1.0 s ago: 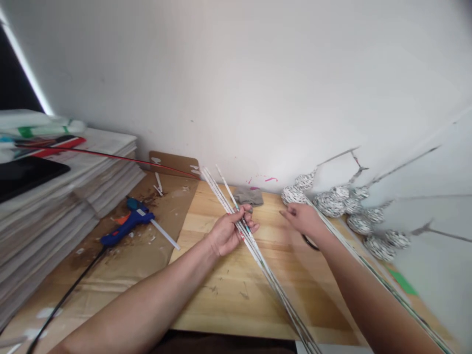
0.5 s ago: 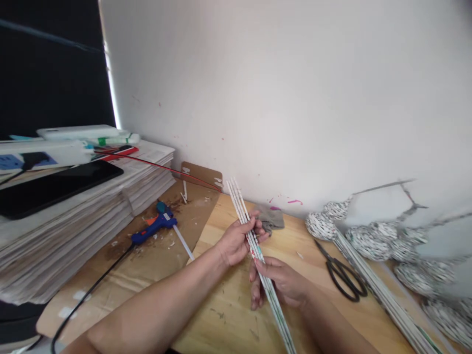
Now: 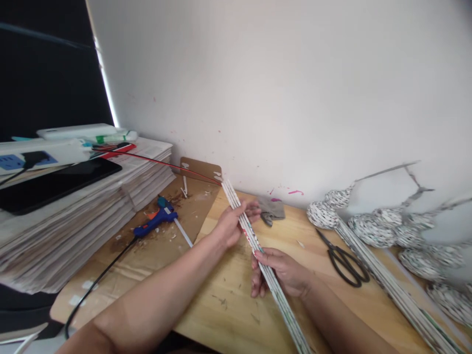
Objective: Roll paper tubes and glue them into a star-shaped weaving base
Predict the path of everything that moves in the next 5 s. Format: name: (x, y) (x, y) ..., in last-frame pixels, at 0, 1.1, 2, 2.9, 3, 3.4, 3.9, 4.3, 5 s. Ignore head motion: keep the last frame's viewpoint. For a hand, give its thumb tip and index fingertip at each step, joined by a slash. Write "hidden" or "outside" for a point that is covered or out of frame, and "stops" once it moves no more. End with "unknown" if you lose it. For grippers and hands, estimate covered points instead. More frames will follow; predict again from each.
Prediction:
bundle of rolled paper tubes: (258, 254) (262, 266) (262, 269) (261, 269) (262, 269) (273, 262) (273, 258) (273, 258) (267, 258)
left hand: (247, 203)/(248, 200) (235, 189)/(236, 187) (238, 191)/(238, 190) (237, 189)/(238, 190) (235, 188)/(236, 185) (262, 217)/(272, 221) (252, 206)/(270, 219) (243, 201)/(257, 207) (249, 204)/(259, 209)
right hand: (255, 251)/(253, 266) (255, 257)/(254, 273) (255, 261)/(255, 275) (254, 261)/(257, 278) (256, 259)/(259, 276) (265, 244)/(266, 258) (265, 243)/(266, 256) (263, 243)/(265, 256) (260, 247)/(260, 261)

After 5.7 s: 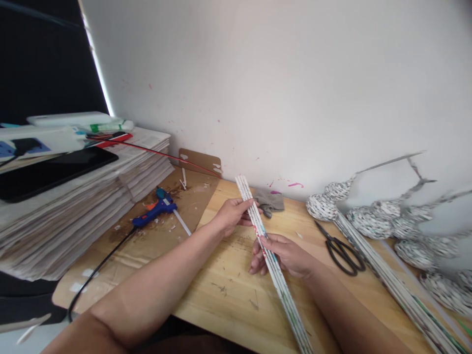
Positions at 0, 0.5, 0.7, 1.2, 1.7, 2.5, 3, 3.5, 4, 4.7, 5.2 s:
bundle of rolled paper tubes: (266, 247) (267, 248) (269, 251) (268, 251) (272, 230) (269, 238) (269, 240) (264, 242) (254, 243) (243, 218) (247, 231)
left hand: (255, 199)/(259, 205) (255, 199)/(259, 204) (263, 209)/(269, 213) (247, 198)/(252, 202) (233, 185)/(239, 186) (244, 199)/(249, 200) (244, 199)/(249, 201) (244, 198)/(250, 199) (242, 198)/(251, 196) (244, 192)/(249, 195) (234, 190)/(235, 194)
right hand: (260, 236)/(256, 252) (259, 236)/(257, 251) (260, 234)/(258, 249) (260, 236)/(253, 255) (257, 236)/(256, 220) (260, 242)/(255, 225) (261, 243)/(255, 228) (253, 240)/(246, 228) (245, 241)/(236, 231) (241, 227)/(238, 238) (235, 237)/(236, 236)

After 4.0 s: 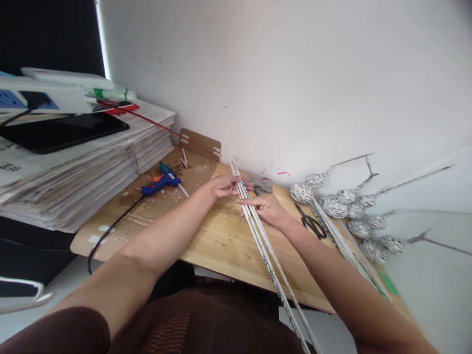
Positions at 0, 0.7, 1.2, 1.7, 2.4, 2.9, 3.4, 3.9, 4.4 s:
bundle of rolled paper tubes: (250, 213) (242, 193) (245, 204) (249, 203) (251, 202) (251, 207) (249, 192) (251, 184) (258, 181)
left hand: (241, 178)/(249, 177) (244, 173)/(249, 176) (234, 172)/(236, 174) unknown
right hand: (245, 209)/(237, 202) (241, 199)/(236, 210) (237, 206)/(236, 207) (248, 206)/(242, 198) (253, 205)/(247, 196) (247, 211)/(242, 204) (246, 202)/(245, 201) (245, 184)/(247, 188) (250, 174)/(255, 178)

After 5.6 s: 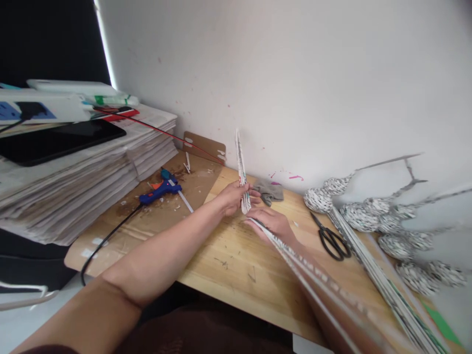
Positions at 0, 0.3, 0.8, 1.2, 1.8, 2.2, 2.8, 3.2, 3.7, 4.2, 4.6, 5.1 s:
bundle of rolled paper tubes: (250, 216) (251, 218) (254, 218) (253, 219) (253, 214) (252, 211) (261, 187) (259, 190) (262, 186) (259, 183) stops
left hand: (250, 185)/(251, 187) (246, 186)/(249, 185) (251, 186)/(255, 188) (253, 188)/(257, 191) (259, 187)/(259, 193) (258, 190)/(259, 196) (264, 199)/(266, 203) (261, 197)/(265, 203) (266, 192)/(268, 206) (273, 205)/(266, 208) (273, 207)/(269, 208) (270, 206)/(270, 206)

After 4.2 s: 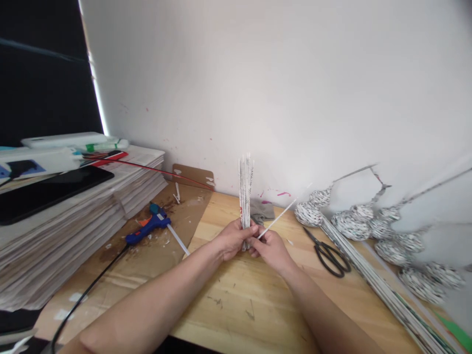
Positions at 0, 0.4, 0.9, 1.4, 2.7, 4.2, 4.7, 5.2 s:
bundle of rolled paper tubes: (246, 206) (246, 209) (245, 208) (249, 208) (236, 202) (221, 195) (228, 201) (222, 197)
left hand: (260, 227)/(256, 231) (261, 229)/(258, 230) (258, 228)/(259, 228) (260, 232)/(260, 225) (255, 220)/(257, 222) (239, 200)/(241, 208) (241, 203)/(242, 210) (239, 204)/(240, 205)
right hand: (246, 237)/(247, 239) (248, 235)/(249, 238) (250, 233)/(249, 233) (248, 237)/(250, 239) (248, 241)/(246, 225) (241, 235)/(242, 232) (247, 240)/(250, 232) (244, 237)/(245, 236)

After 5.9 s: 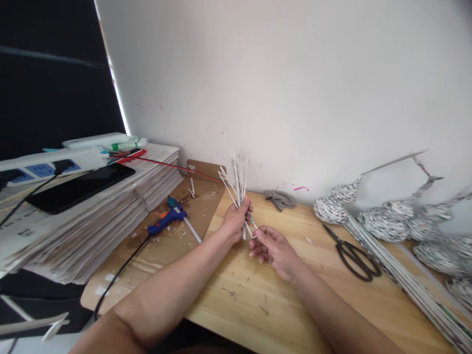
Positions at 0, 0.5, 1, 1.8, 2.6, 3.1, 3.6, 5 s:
bundle of rolled paper tubes: (240, 199) (238, 197) (237, 196) (240, 196) (238, 193) (247, 191) (237, 192) (239, 206)
left hand: (250, 195)/(249, 204) (249, 193)/(248, 202) (246, 191)/(246, 204) (249, 193)/(248, 206) (253, 195)/(247, 203) (262, 206)/(255, 209) (254, 197)/(249, 202) (252, 199)/(252, 207)
right hand: (256, 230)/(256, 237) (257, 231)/(256, 237) (257, 231)/(255, 237) (252, 239)/(255, 243) (253, 234)/(255, 243) (252, 236)/(254, 235) (253, 237)/(258, 234) (269, 241)/(261, 235)

